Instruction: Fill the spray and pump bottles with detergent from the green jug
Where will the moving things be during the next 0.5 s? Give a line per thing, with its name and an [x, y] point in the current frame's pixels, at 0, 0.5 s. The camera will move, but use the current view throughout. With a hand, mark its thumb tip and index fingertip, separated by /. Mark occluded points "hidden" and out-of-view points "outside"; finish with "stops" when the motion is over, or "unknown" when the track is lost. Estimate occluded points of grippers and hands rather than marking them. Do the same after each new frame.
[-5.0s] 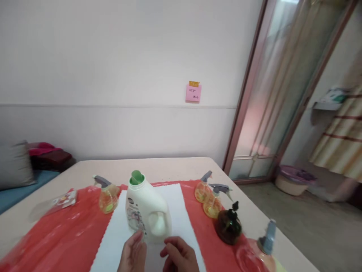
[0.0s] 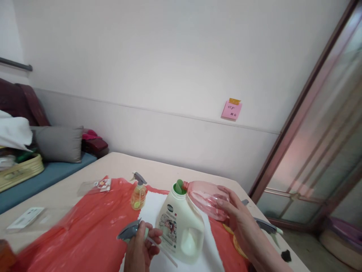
pink translucent spray bottle: [208, 199] [203, 186]
right hand: [218, 195]/[218, 186] [205, 184]/[210, 168]

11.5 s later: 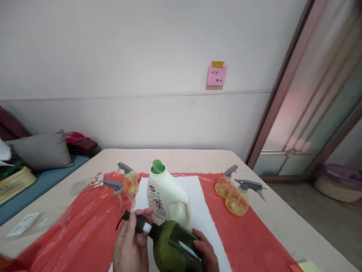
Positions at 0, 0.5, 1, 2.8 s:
dark green bottle: hidden hidden [187, 180] [153, 154]
black pump head: [136, 222] [108, 219] [128, 215] [129, 213]
left hand: [138, 211]/[145, 211] [110, 210]/[115, 210] [125, 206]/[130, 206] [127, 203]/[132, 205]

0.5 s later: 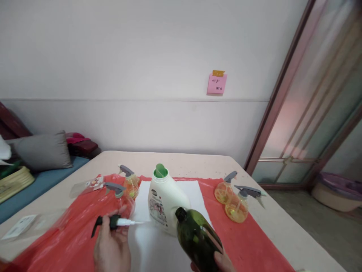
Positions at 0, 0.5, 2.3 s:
dark green bottle: hidden [190, 185] [158, 158]
black pump head: [111, 222] [130, 218] [130, 216]
left hand: [113, 213]/[117, 213] [128, 210]/[132, 209] [130, 207]/[133, 208]

